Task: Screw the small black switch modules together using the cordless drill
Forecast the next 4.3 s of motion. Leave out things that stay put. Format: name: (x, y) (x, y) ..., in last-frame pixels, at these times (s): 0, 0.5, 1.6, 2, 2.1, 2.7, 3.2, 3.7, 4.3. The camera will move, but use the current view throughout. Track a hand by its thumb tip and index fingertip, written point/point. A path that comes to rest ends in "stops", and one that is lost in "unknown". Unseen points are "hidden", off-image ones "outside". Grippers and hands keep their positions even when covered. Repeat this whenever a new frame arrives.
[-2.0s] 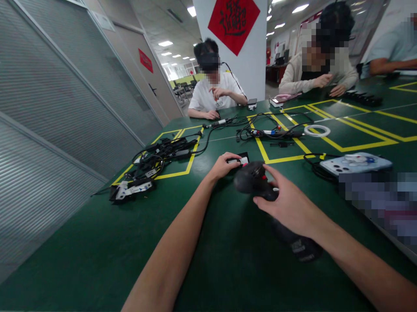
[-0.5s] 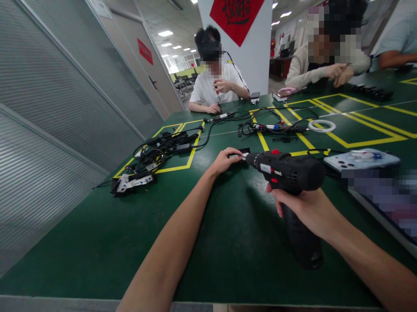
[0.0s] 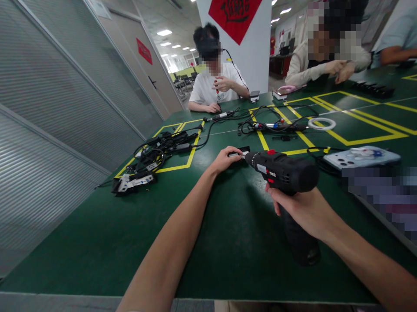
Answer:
black and red cordless drill: (288, 185) (279, 175) (280, 179) stops
left hand: (242, 157)/(243, 154) (245, 155)/(246, 148) (245, 154)/(246, 146) (245, 153)/(246, 142) stops
right hand: (267, 190)/(269, 197) (254, 176)/(255, 164) (262, 182)/(259, 168) (262, 183)/(260, 172) (263, 183)/(261, 173) (262, 183)/(262, 174) stops

